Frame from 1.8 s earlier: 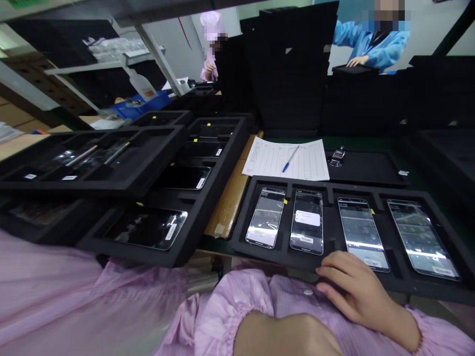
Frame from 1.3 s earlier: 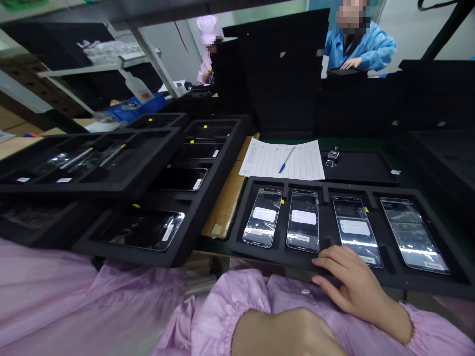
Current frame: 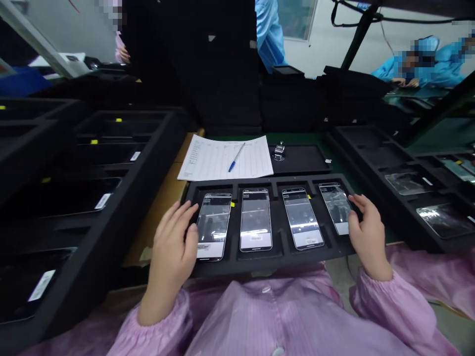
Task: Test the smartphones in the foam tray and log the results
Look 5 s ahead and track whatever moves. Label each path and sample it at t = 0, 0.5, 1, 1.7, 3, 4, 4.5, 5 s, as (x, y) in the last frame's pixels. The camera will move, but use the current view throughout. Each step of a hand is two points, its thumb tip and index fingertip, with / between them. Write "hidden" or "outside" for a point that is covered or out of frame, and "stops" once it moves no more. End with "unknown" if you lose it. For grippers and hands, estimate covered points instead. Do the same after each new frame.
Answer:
left hand: (193, 225)/(199, 206) (196, 225)/(193, 236) (192, 227)/(190, 233) (186, 231)/(186, 235) (202, 222)/(191, 201) (188, 223)/(186, 205) (195, 222)/(188, 202) (227, 245)/(203, 205)
right hand: (352, 211)/(352, 196) (351, 215)/(343, 216) (349, 216)/(343, 212) (347, 215)/(343, 211) (353, 213)/(351, 201) (351, 218)/(349, 204) unknown

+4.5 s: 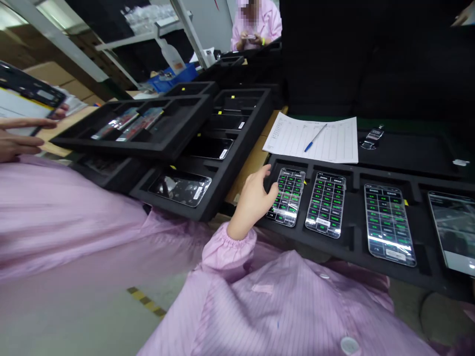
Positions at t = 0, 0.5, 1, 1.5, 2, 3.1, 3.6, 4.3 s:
left hand: (274, 183)/(270, 166) (295, 213)/(284, 171) (267, 209)/(280, 198) (278, 198)/(287, 187) (275, 182)/(278, 184) (269, 184)/(272, 181) (276, 182)/(274, 176) (275, 182)/(273, 175)

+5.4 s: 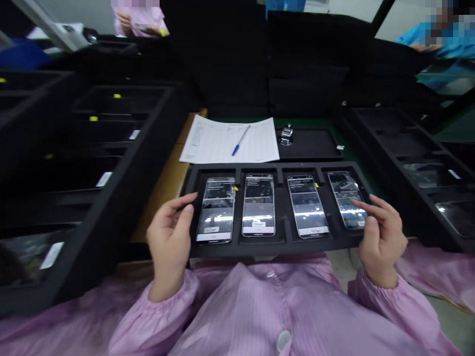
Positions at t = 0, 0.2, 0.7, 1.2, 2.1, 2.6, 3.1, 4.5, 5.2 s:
smartphone with yellow tag: (217, 209) (217, 209) (217, 209) (217, 209) (218, 207) (177, 207) (209, 205) (223, 205) (223, 205)
smartphone with white label: (258, 205) (258, 205) (258, 205) (258, 205) (258, 205) (258, 205) (258, 205) (268, 201) (281, 205)
smartphone with yellow tag: (307, 206) (307, 206) (307, 206) (307, 206) (307, 206) (307, 206) (307, 206) (307, 206) (317, 191)
small metal test plugs: hidden hidden hidden hidden (284, 223) (231, 252) (311, 219) (373, 205) (369, 227)
left hand: (191, 204)/(193, 196) (182, 205)/(193, 208) (188, 205)/(192, 201) (192, 204)/(195, 198) (219, 205)/(204, 186) (206, 227)/(181, 211) (211, 204)/(206, 186) (262, 204)/(258, 183) (319, 199)/(312, 173)
right hand: (372, 219)/(360, 205) (344, 212)/(332, 202) (345, 212)/(336, 208) (346, 211)/(337, 208) (303, 230)/(291, 224) (219, 256)/(231, 266) (316, 221)/(312, 240) (368, 206)/(362, 226) (369, 226)/(373, 235)

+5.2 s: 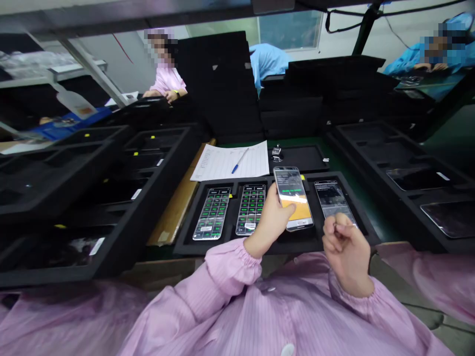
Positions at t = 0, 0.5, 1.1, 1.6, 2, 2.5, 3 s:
smartphone with yellow tag: (292, 198) (286, 183) (289, 206) stops
smartphone with yellow tag: (333, 203) (333, 203) (333, 203) (340, 193) (346, 184) (344, 190) (338, 203)
small metal test plugs: (336, 226) (298, 226) (372, 216) (349, 230) (348, 226) (353, 229) hidden
left hand: (296, 204)/(290, 183) (299, 192)/(275, 171) (336, 222)/(326, 194) unknown
right hand: (334, 225)/(342, 235) (301, 224)/(301, 236) (374, 218)/(376, 231) (358, 242)/(365, 246) (351, 223)/(350, 234) (355, 225)/(355, 236) (399, 248)/(403, 260)

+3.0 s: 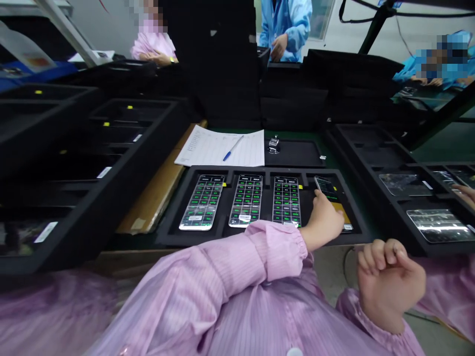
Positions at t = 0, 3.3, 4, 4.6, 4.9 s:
smartphone with yellow tag: (333, 203) (316, 207) stops
left hand: (346, 216)/(326, 190) (222, 197)/(187, 165) (211, 196)/(182, 167) (208, 190)/(174, 164) (247, 195)/(228, 169)

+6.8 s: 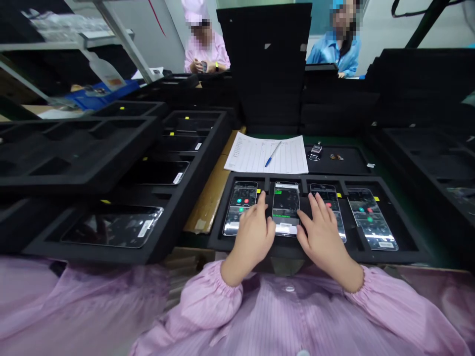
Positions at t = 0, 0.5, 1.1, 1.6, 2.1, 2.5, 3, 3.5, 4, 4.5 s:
left hand: (266, 218)/(264, 193) (271, 224)/(269, 194) (276, 227)/(270, 194) (280, 231)/(276, 194) (281, 229)/(275, 193) (279, 226)/(271, 192) (280, 227)/(273, 193) (282, 230)/(277, 197) (239, 213)/(243, 197) (238, 222)/(246, 208)
right hand: (299, 225)/(295, 214) (302, 222)/(296, 208) (299, 216)/(298, 211) (302, 217)/(298, 210) (303, 217)/(298, 207) (313, 210)/(308, 192) (303, 217)/(302, 202) (300, 219)/(298, 206) (300, 217)/(289, 203) (306, 222)/(295, 212)

